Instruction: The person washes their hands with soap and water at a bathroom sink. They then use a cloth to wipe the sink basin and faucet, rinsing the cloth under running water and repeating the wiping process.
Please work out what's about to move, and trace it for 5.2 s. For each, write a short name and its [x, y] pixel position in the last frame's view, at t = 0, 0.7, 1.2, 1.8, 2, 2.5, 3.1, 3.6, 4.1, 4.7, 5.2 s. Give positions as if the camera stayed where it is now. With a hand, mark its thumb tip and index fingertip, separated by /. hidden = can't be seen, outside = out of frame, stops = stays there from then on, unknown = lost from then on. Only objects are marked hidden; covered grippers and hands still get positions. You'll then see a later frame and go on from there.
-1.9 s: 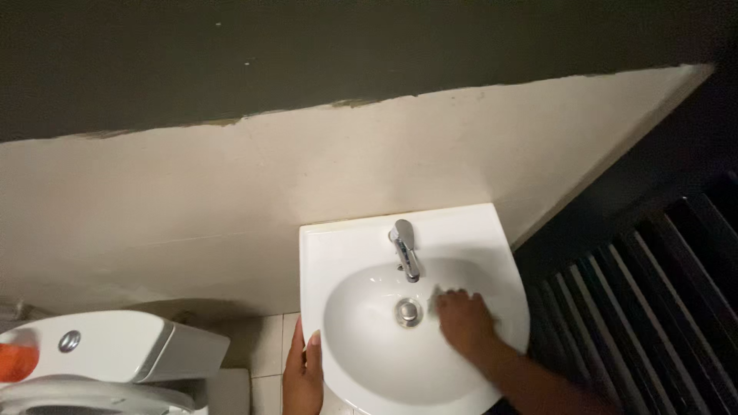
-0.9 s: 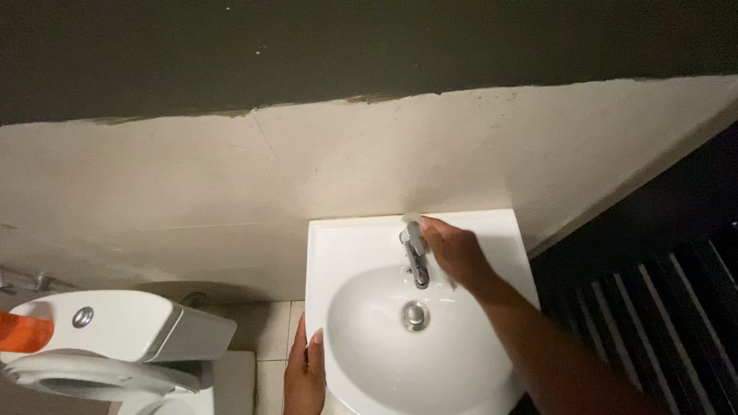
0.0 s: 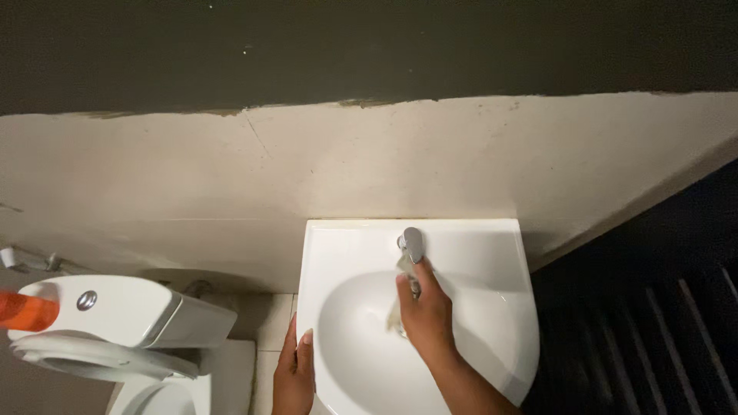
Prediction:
small gray cleaning cloth: [399, 302] [405, 279] [380, 250] [371, 220] [386, 225] [340, 247] [316, 240] [307, 253] [357, 222] [311, 270] [359, 241]
left hand: [307, 330]/[299, 315] [330, 337]/[320, 309] [334, 282]/[321, 260] [383, 274]/[386, 234] [382, 261]/[390, 217] [337, 290]/[348, 278] [338, 280]/[331, 237] [277, 304]/[281, 279] [284, 303]/[292, 288] [301, 297]/[307, 284] [301, 299]/[304, 284]
right hand: [403, 280]/[417, 253] [409, 308]/[399, 289] [382, 267]/[392, 239] [366, 295]/[365, 275] [355, 300]/[353, 281] [367, 315]/[364, 295] [363, 323]/[363, 301] [307, 319]/[312, 266] [330, 273]/[349, 231] [308, 327]/[304, 284] [333, 281]/[356, 244]

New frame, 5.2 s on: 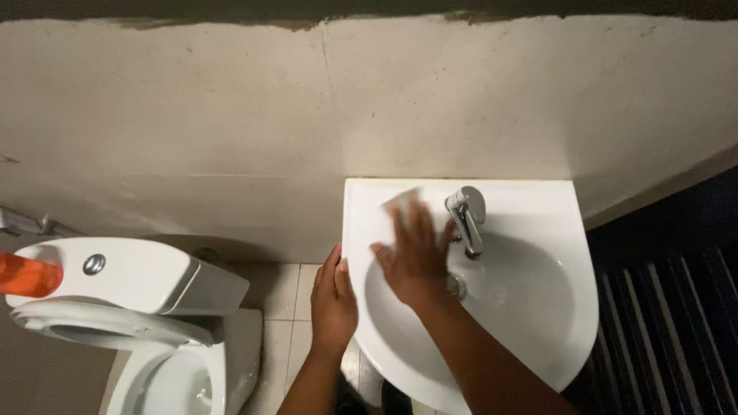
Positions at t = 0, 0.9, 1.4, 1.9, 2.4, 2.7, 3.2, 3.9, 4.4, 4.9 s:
small gray cleaning cloth: [401, 203] [411, 256] [415, 237] [420, 324] [411, 286] [430, 316] [471, 275] [451, 281] [439, 278] [462, 286]
right hand: [373, 245]/[397, 206] [432, 210]/[472, 224] [377, 242]/[427, 239] [415, 369]/[413, 330] [405, 326]/[416, 287] [417, 349]/[432, 305] [475, 283]/[465, 270] [453, 322]/[458, 277] [440, 320]/[443, 276] [445, 332]/[461, 288]

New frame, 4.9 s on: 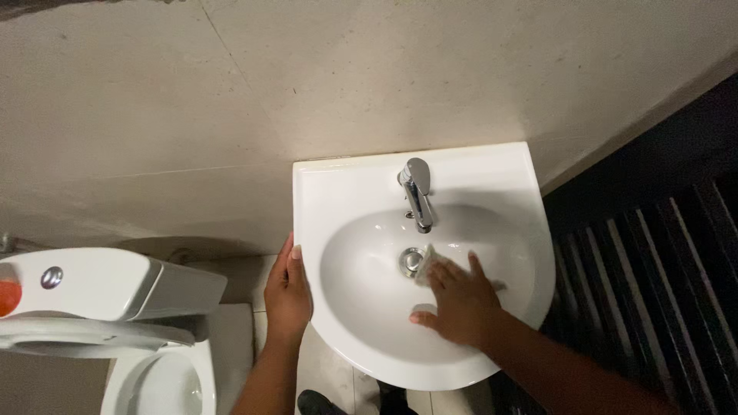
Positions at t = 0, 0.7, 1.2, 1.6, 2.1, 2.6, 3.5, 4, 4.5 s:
small gray cleaning cloth: [428, 265] [428, 286] [428, 269] [429, 249] [408, 235] [444, 250] [439, 254] [396, 281] [395, 253]
right hand: [412, 314]/[429, 268] [408, 311]/[421, 282] [412, 305]/[423, 274] [418, 286]/[422, 249] [412, 277]/[413, 250] [422, 297]/[426, 265] [403, 308]/[432, 290] [376, 307]/[395, 270] [378, 277]/[405, 246]

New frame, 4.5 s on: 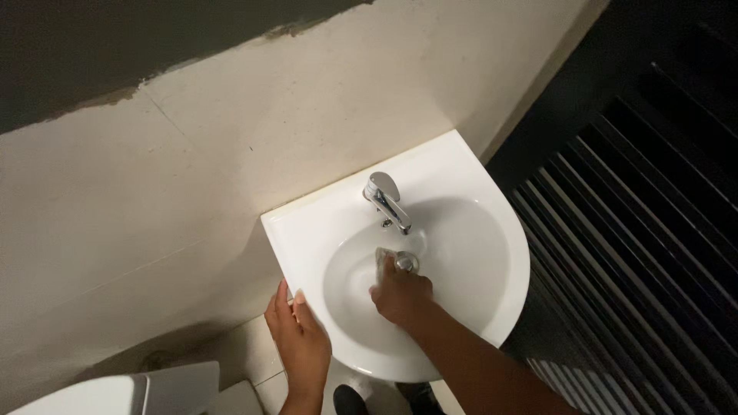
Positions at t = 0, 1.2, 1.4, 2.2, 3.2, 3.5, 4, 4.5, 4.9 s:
small gray cleaning cloth: [383, 263] [395, 315] [449, 283] [383, 314] [347, 301] [454, 251] [431, 278] [447, 240] [444, 234]
left hand: [299, 295]/[283, 281] [314, 292]/[283, 275] [314, 294]/[284, 278] [307, 293]/[283, 279] [306, 294]/[286, 280] [308, 293]/[289, 282] [308, 293]/[287, 280] [306, 294]/[284, 288] [311, 298]/[286, 290]
right hand: [376, 290]/[390, 254] [380, 335]/[392, 319] [411, 326]/[442, 303] [369, 347]/[384, 329] [340, 332]/[347, 299] [419, 293]/[452, 244] [414, 324]/[434, 283] [445, 289]/[448, 244] [455, 287]/[444, 237]

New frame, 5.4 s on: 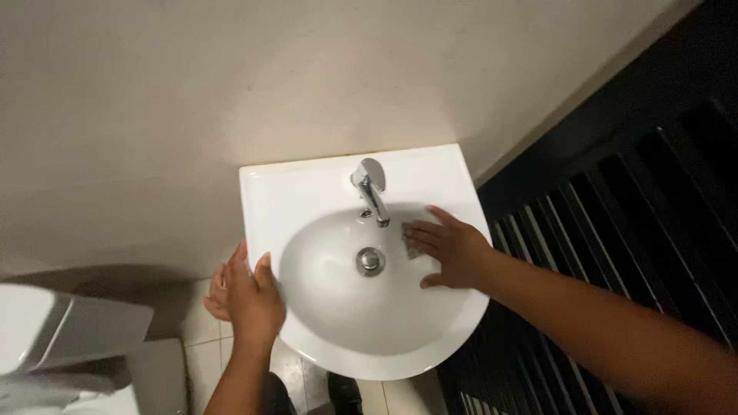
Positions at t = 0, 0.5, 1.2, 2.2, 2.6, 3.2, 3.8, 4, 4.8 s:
small gray cleaning cloth: [412, 240] [420, 265] [421, 232] [294, 264] [319, 238] [305, 248] [310, 243] [298, 238] [399, 206]
left hand: [267, 260]/[247, 245] [269, 259]/[249, 243] [265, 259]/[247, 244] [246, 255]/[248, 241] [240, 252]/[247, 234] [236, 255]/[240, 238] [235, 258]/[240, 242] [255, 260]/[243, 242] [244, 259]/[242, 243]
right hand: [425, 288]/[412, 241] [421, 307]/[420, 266] [429, 291]/[425, 240] [273, 276]/[298, 265] [276, 232]/[313, 242] [259, 275]/[297, 251] [253, 258]/[284, 250] [247, 259]/[298, 242] [312, 207]/[373, 202]

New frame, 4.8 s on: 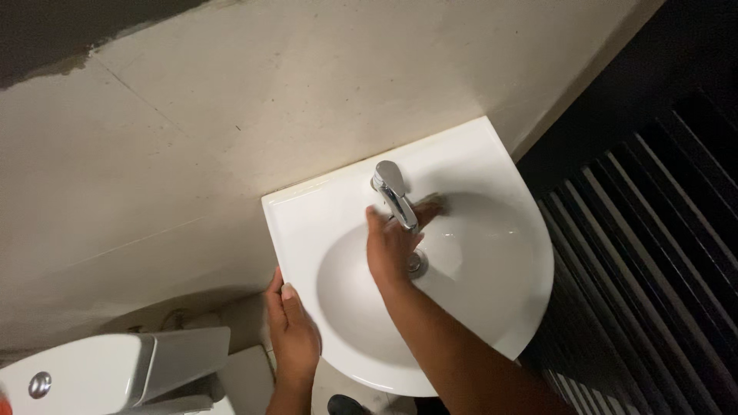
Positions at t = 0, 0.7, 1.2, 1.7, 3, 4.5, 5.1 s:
small gray cleaning cloth: [436, 205] [457, 214] [363, 261] [360, 271] hidden [359, 313] [359, 313]
orange soap pump bottle: [3, 407] [3, 407] [3, 407] [3, 407] [3, 407] [238, 305] [400, 312]
left hand: [286, 289]/[284, 271] [287, 287]/[282, 274] [283, 288]/[278, 270] [289, 291]/[283, 275] outside [194, 360]/[138, 327] [405, 393]/[372, 322]
right hand: [344, 224]/[407, 204] [381, 225]/[424, 214] [372, 252]/[414, 231] [347, 303]/[358, 267] outside [145, 378]/[175, 297] [345, 342]/[370, 272]

